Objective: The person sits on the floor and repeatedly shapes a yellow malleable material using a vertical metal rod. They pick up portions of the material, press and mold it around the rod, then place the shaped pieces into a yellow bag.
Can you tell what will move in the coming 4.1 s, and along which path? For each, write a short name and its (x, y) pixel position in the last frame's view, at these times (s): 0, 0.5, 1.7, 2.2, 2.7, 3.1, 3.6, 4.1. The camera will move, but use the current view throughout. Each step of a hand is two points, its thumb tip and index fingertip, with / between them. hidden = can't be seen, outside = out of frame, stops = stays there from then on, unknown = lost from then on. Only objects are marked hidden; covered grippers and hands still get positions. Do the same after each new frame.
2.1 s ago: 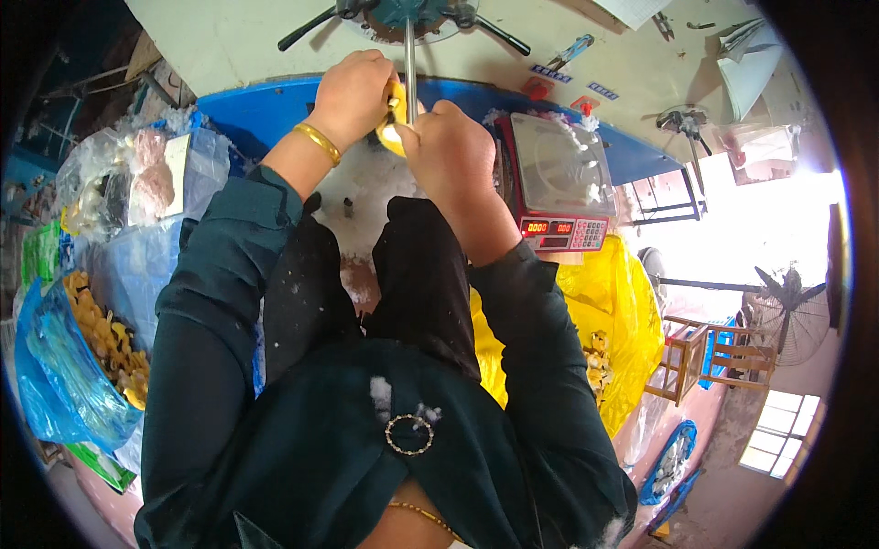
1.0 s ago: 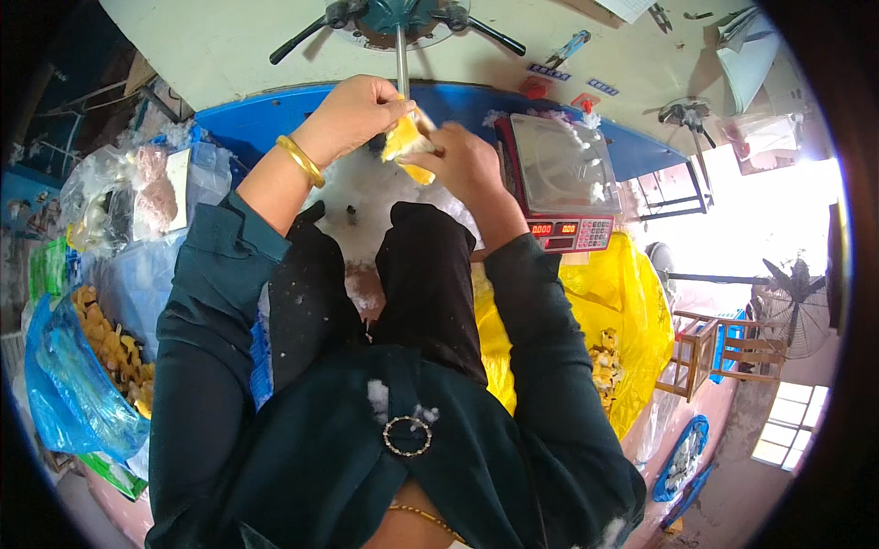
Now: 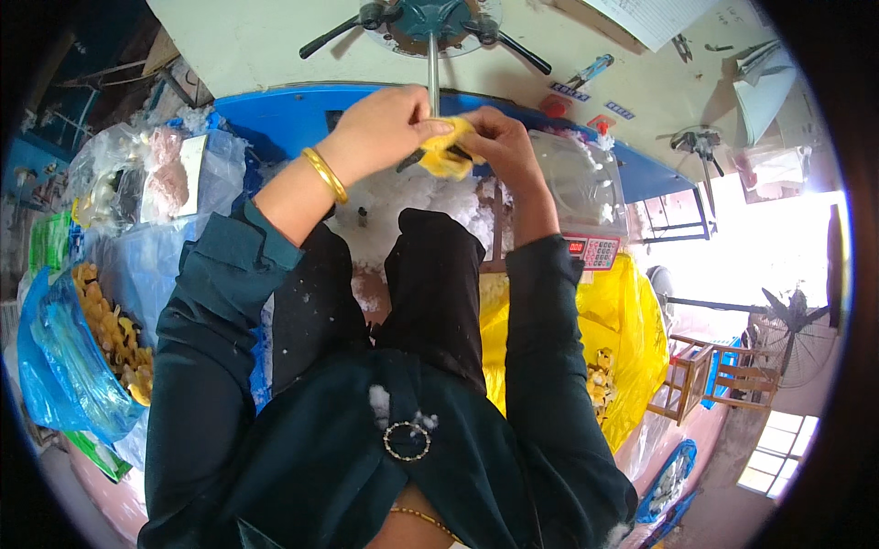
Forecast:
yellow plush toy: (445, 148) (421, 145) (433, 116) (422, 151) (425, 172) (425, 143) (413, 138) (414, 136)
left hand: (442, 130)/(412, 135) (445, 126)/(408, 145) (444, 172)/(418, 144) (410, 188)/(399, 166) (419, 192)/(390, 171) (439, 160)/(434, 185) (418, 176)/(408, 177) (417, 178)/(408, 169)
right hand: (457, 138)/(459, 128) (414, 148)/(435, 159) (451, 79)/(430, 87) (462, 129)/(431, 135) (446, 135)/(424, 130) (437, 110)/(420, 114) (416, 107)/(402, 108) (411, 97)/(396, 104)

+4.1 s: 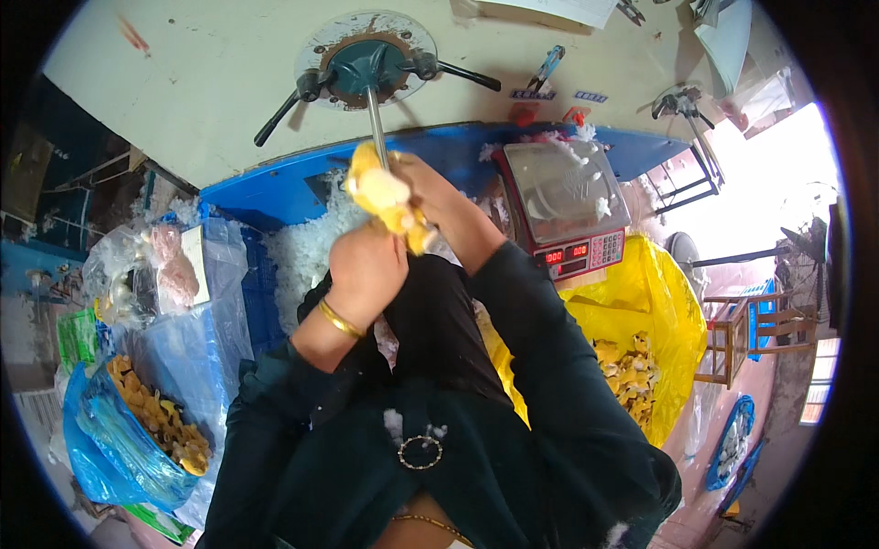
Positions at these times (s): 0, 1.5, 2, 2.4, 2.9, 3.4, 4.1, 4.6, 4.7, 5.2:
yellow plush toy: (385, 192) (378, 147) (389, 165) (404, 202) (400, 182) (387, 219) (564, 198) (570, 197) (558, 199) (369, 150)
left hand: (396, 233)/(386, 227) (381, 174)/(384, 174) (368, 176)/(372, 164) (398, 207)/(407, 190) (406, 178)/(419, 176) (390, 214)/(402, 208) (356, 287)/(371, 293) (355, 311)/(365, 314) (354, 317)/(365, 320) (384, 211)/(383, 200)
right hand: (373, 152)/(361, 162) (391, 107)/(385, 119) (407, 129)/(393, 132) (407, 149)/(392, 155) (382, 128)/(369, 143) (394, 155)/(377, 168) (600, 213)/(609, 225) (589, 220)/(606, 192) (569, 221)/(574, 205) (396, 188)/(407, 193)

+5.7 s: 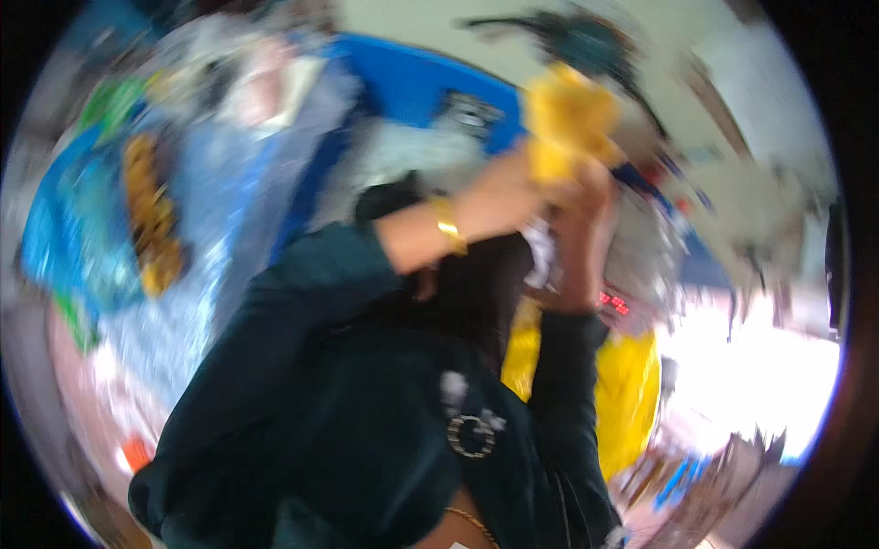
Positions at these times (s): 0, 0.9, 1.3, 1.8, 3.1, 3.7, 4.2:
yellow plush toy: hidden (168, 203) (275, 166) (480, 233) (563, 148) (553, 159) (551, 199)
left hand: (562, 193)/(552, 161) (187, 204)/(179, 208) (282, 187)/(279, 174) (477, 229)/(478, 220) (559, 122)/(563, 111) (588, 116)/(571, 111) (573, 156)/(557, 153)
right hand: (570, 173)/(575, 164) (583, 305)/(588, 295) (491, 235)/(488, 220) (489, 247)/(500, 231) (554, 163)/(572, 176) (573, 163)/(570, 174) (553, 182)/(570, 198)

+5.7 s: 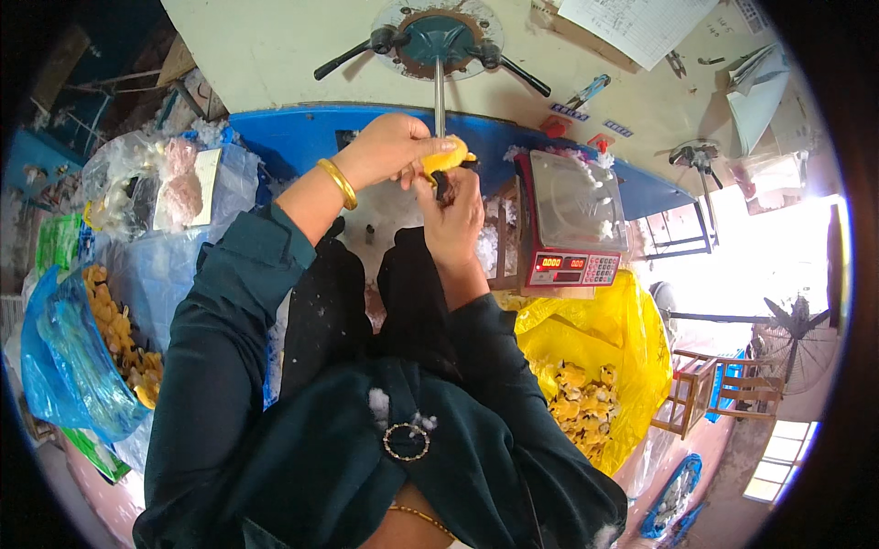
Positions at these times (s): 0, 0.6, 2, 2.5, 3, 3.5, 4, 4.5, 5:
yellow plush toy: (442, 156) (439, 140) (427, 159) (427, 136) (428, 127) (429, 124) (424, 139) (421, 157) (432, 175)
left hand: (451, 143)/(431, 165) (452, 184)/(429, 159) (442, 173)/(439, 197) (418, 177)/(414, 168) (448, 145)/(452, 155) (438, 134)/(429, 142) (408, 140)/(412, 142) (404, 163)/(406, 153) (436, 158)/(448, 166)
right hand: (420, 179)/(446, 178) (444, 101)/(431, 108) (438, 125)/(420, 126) (432, 116)/(421, 109) (442, 92)/(444, 100) (445, 93)/(431, 93) (453, 114)/(438, 108) (455, 127)/(444, 119) (422, 133)/(409, 135)

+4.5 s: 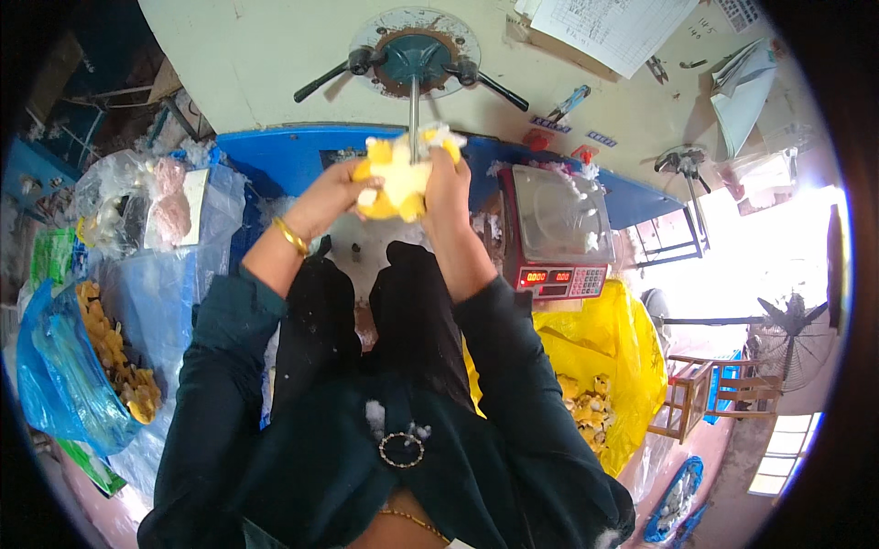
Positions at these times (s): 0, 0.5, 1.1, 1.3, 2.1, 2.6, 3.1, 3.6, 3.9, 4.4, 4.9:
yellow plush toy: (400, 177) (409, 196) (403, 206) (474, 215) (550, 230) (392, 157) (398, 135) hidden hidden hidden hidden
yellow plush toy: hidden hidden hidden hidden hidden hidden hidden hidden hidden (137, 315) (307, 259)
left hand: (382, 184)/(385, 174) (412, 179)/(425, 187) (406, 192)/(415, 199) (364, 216)/(387, 233) (332, 264)/(345, 274) (406, 211)/(401, 185) (422, 176)/(421, 164) (154, 319)/(139, 328) (136, 331)/(110, 328) (140, 315)/(133, 315) (295, 268)/(296, 257)
right hand: (433, 147)/(422, 139) (399, 154)/(387, 156) (416, 161)/(410, 167) (504, 184)/(496, 188) (568, 241)/(581, 213) (415, 191)/(427, 194) (421, 166)/(428, 166) (541, 319)/(544, 315) (572, 375)/(572, 379) (529, 287)/(532, 283) (309, 259)/(311, 242)

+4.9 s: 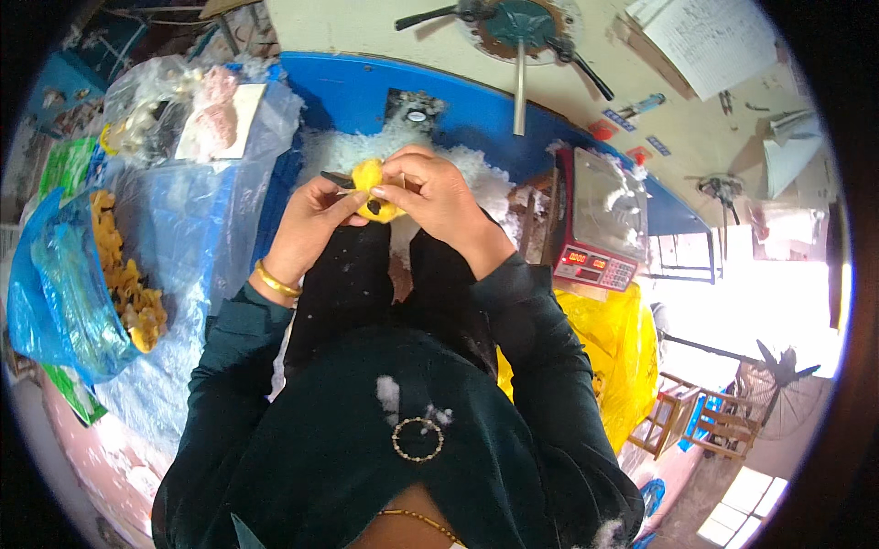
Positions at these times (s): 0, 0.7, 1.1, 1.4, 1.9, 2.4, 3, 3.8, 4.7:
yellow plush toy: (375, 191) (480, 193) (514, 138) (496, 130) (504, 134) (508, 164) (500, 139) (499, 141) (480, 141)
left hand: (359, 197)/(360, 187) (464, 204)/(467, 192) (487, 116)/(496, 109) (508, 102)/(477, 100) (525, 85)/(502, 86) (522, 137)/(499, 133) (521, 126)/(489, 134) (529, 127)/(492, 134) (469, 135)/(463, 122)
right hand: (379, 190)/(382, 173) (497, 192)/(503, 182) (520, 155)/(533, 156) (497, 146)/(514, 147) (515, 136)/(519, 153) (504, 167)/(518, 167) (472, 150)/(507, 157) (488, 158)/(502, 164) (529, 126)/(530, 136)

